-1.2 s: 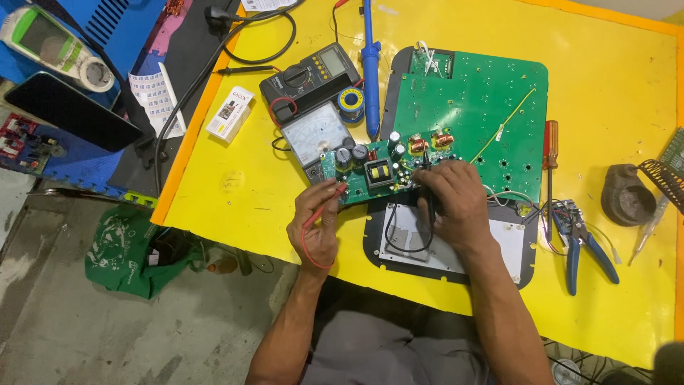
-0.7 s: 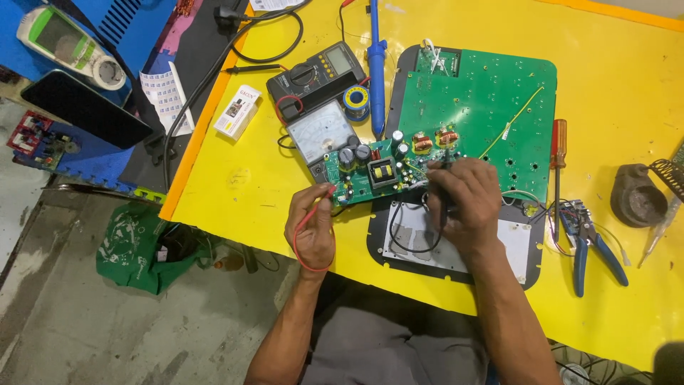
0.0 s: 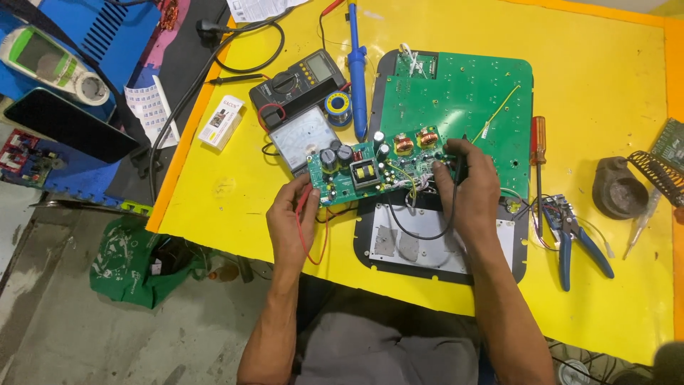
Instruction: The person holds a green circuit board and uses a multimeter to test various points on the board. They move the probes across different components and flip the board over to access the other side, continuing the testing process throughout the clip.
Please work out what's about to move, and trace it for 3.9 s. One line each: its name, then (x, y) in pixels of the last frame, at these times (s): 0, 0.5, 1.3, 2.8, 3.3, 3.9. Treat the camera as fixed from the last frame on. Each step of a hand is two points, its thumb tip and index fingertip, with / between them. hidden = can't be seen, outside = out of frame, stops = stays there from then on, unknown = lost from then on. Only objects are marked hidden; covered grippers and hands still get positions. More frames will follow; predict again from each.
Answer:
green circuit board with capacitors and coils: (377, 168) (395, 160) (401, 181) (389, 186) (382, 168) (386, 195)
red multimeter probe with lead: (302, 201) (304, 188) (299, 202) (289, 219) (288, 207) (303, 254)
black multimeter probe with lead: (460, 170) (491, 158) (426, 376) (489, 184) (484, 163) (464, 197)
left hand: (320, 193)/(312, 177) (316, 168)/(312, 156) (329, 170)/(329, 160) (312, 196)/(317, 190) (308, 187)/(313, 182) (320, 226)/(322, 220)
right hand: (436, 167)/(450, 143) (468, 155)/(483, 134) outside (469, 169)/(463, 150) (461, 151)/(461, 126) (447, 183)/(449, 173)

